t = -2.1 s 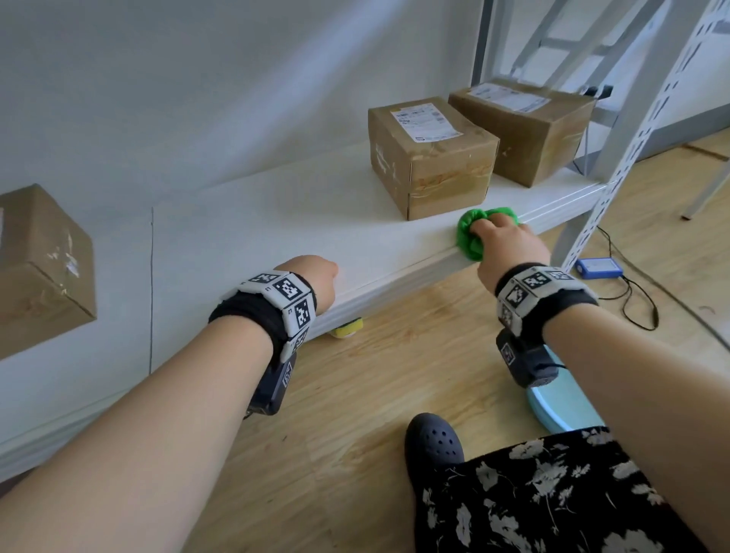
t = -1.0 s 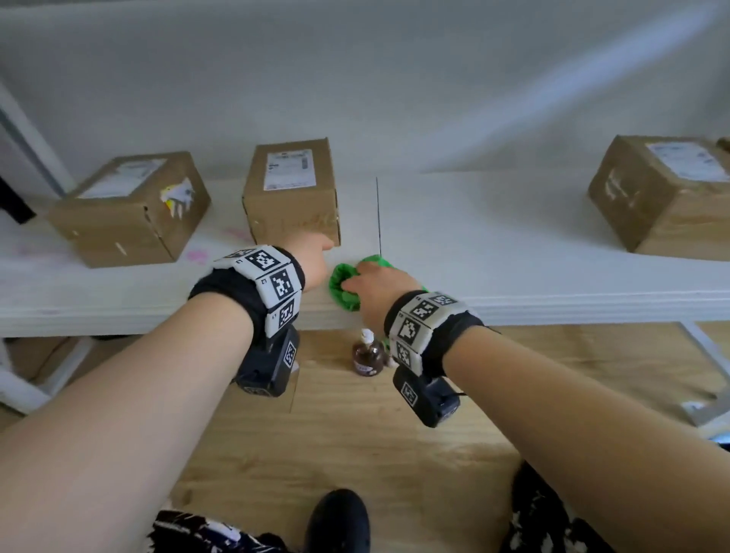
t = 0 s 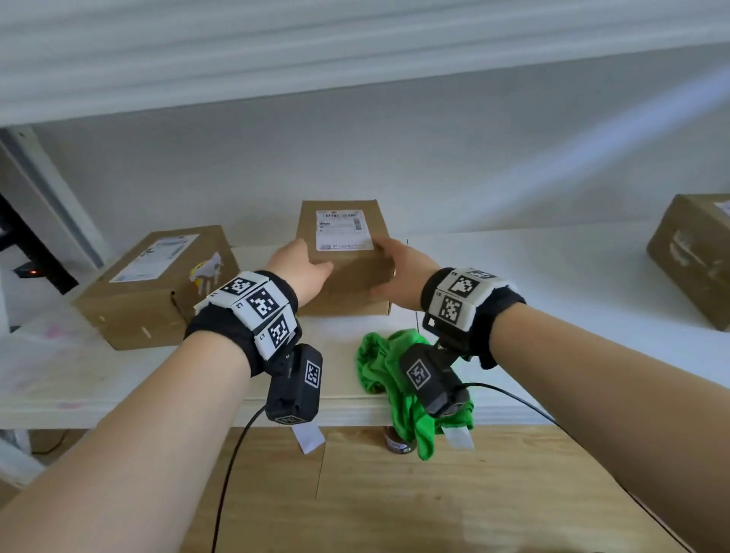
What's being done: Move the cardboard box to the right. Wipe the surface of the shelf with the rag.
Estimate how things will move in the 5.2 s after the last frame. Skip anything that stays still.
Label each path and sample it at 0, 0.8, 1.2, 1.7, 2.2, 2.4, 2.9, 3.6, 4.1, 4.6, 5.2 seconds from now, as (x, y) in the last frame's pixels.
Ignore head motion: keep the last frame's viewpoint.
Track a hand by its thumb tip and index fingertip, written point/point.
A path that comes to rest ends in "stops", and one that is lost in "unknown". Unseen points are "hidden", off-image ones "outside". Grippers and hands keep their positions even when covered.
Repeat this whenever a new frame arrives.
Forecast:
green rag: (397, 376) (397, 376) (397, 376) (397, 376) (385, 360) (391, 344) (425, 269) (425, 247) (363, 261) (361, 266) (332, 344)
cardboard box with white label: (344, 253) (572, 251) (579, 256) (578, 241) stops
left hand: (328, 258)/(301, 242) (584, 272)/(552, 253) (609, 278)/(578, 262) (487, 286)/(471, 262) (329, 319)/(333, 295) (329, 307)/(336, 292) (368, 316)/(339, 294) (373, 325)/(334, 317) (373, 328)/(339, 304) (379, 327)/(338, 311) (292, 330)/(280, 312)
right hand: (374, 288)/(371, 239) (650, 295)/(650, 236) (668, 300)/(668, 247) (506, 319)/(493, 287) (394, 384)/(363, 354) (408, 346)/(365, 326) (425, 268)/(407, 251) (424, 252)/(409, 237) (376, 256)/(349, 256) (372, 264)/(346, 262) (352, 332)/(311, 346)

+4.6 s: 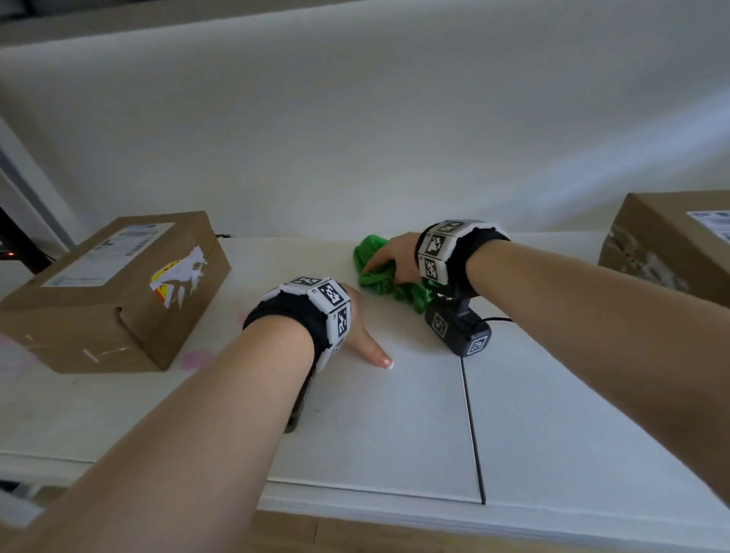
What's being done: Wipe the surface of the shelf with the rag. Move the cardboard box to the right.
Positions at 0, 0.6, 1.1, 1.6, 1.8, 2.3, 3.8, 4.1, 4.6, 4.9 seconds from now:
green rag: (384, 274) (345, 389) (285, 428) (200, 403) (234, 421) (161, 451) (304, 428) stops
cardboard box with torn yellow sticker: (120, 291) (120, 291) (120, 291) (120, 291) (120, 291) (120, 291) (145, 284) (199, 244) (448, 246) (499, 285)
left hand: (410, 375)/(351, 335) (283, 376)/(270, 342) (143, 515)/(148, 492) (122, 542)/(167, 461) (117, 533)/(155, 454) outside/(113, 466) (20, 293)/(18, 309) (36, 279)/(70, 292) (423, 301)/(368, 251) (548, 344)/(482, 306)
right hand: (400, 273)/(364, 266) (371, 382)/(311, 394) (316, 431)/(269, 403) (209, 445)/(200, 397) (261, 438)/(228, 401) (188, 469)/(157, 438) (60, 375)/(104, 273) (128, 354)/(161, 235) (497, 367)/(529, 258) (600, 391)/(616, 299)

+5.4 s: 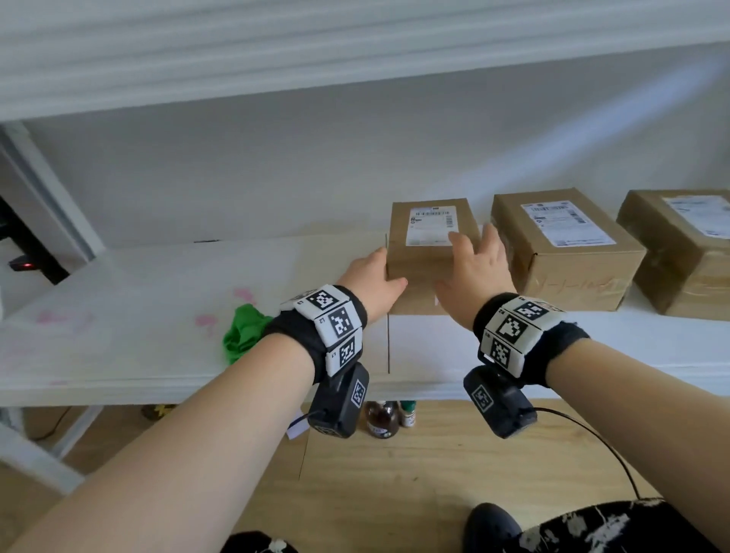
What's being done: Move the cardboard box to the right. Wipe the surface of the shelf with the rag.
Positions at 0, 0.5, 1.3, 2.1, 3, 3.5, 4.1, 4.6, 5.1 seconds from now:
green rag: (245, 331) (237, 359) (256, 279) (169, 324) (198, 375) (283, 374) (325, 370) (407, 355) (359, 361)
cardboard box with torn yellow sticker: (431, 251) (448, 237) stops
left hand: (403, 274)/(383, 248) (193, 346)/(197, 320) (179, 361)/(180, 374) (130, 377)/(141, 387) (125, 404)/(141, 400) (240, 401)/(253, 376) (270, 408)/(297, 360) (320, 391)/(345, 351) (251, 400)/(283, 367)
right hand: (444, 280)/(453, 238) (246, 372)/(247, 333) (266, 287)/(271, 279) (184, 331)/(167, 323) (224, 391)/(204, 376) (292, 400)/(282, 379) (339, 395)/(331, 368) (403, 383)/(409, 362) (363, 375)/(370, 368)

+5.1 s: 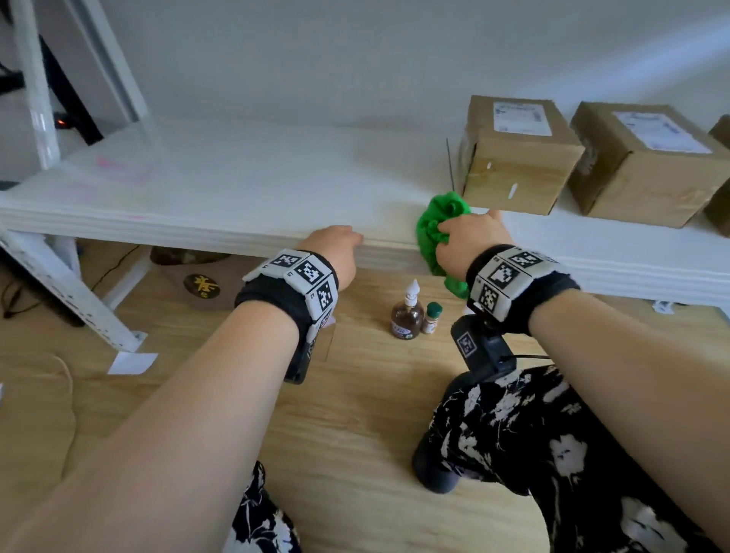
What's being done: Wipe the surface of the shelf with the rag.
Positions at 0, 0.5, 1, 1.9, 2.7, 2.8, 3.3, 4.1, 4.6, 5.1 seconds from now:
green rag: (440, 230) (249, 224) (151, 202) (57, 202) (144, 179) (169, 163) (59, 175) (101, 167) (53, 210) (126, 219)
left hand: (332, 252)/(357, 233) (184, 259)/(196, 245) (90, 242)/(89, 214) (41, 251)/(50, 240) (77, 223)/(81, 199) (73, 217)/(83, 198) (51, 220)/(62, 186) (24, 232)/(33, 211) (9, 231)/(19, 228) (50, 214)/(57, 205)
right hand: (443, 243)/(443, 244) (243, 251)/(251, 222) (155, 202)/(131, 191) (74, 217)/(76, 213) (154, 180)/(131, 175) (175, 169)/(161, 160) (81, 175)/(53, 168) (118, 170)/(91, 166) (78, 212)/(55, 218) (156, 215)/(129, 226)

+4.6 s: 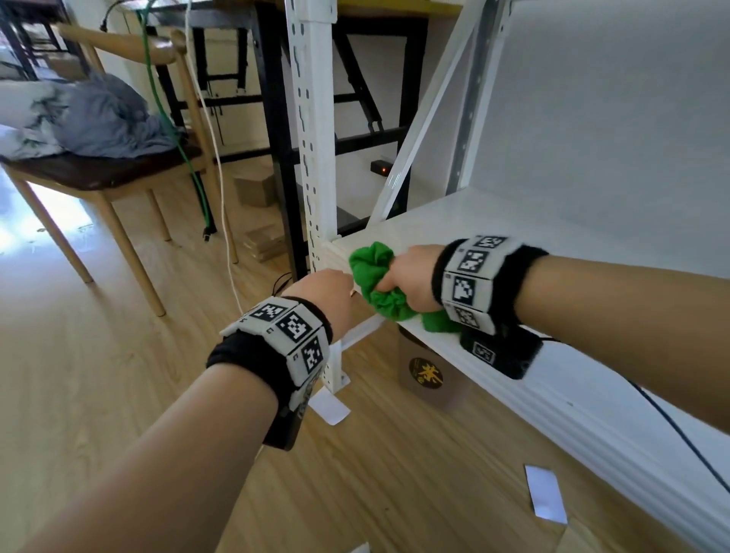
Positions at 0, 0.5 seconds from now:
green rag: (381, 283) (454, 336)
left hand: (341, 293)/(344, 285) (395, 309)/(395, 290)
right hand: (402, 297)/(375, 288) (496, 353)/(447, 340)

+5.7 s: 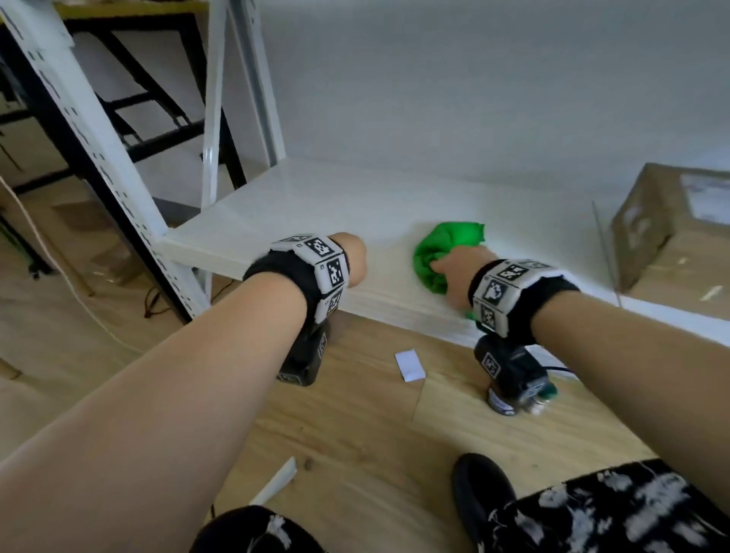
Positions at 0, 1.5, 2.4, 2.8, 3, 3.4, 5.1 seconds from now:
green rag: (443, 251) (386, 272) (437, 283) (502, 288) (559, 273) (576, 305) (432, 214)
left hand: (351, 258)/(352, 253) (312, 300)/(310, 295) (354, 287)/(355, 284) (447, 297)/(444, 293) (451, 303)/(446, 300) (460, 310)/(460, 301) (418, 274)/(391, 246)
right hand: (449, 285)/(436, 271) (393, 302)/(368, 284) (451, 298)/(426, 281) (528, 318)/(493, 301) (569, 308)/(549, 294) (613, 340)/(571, 316) (438, 239)/(419, 229)

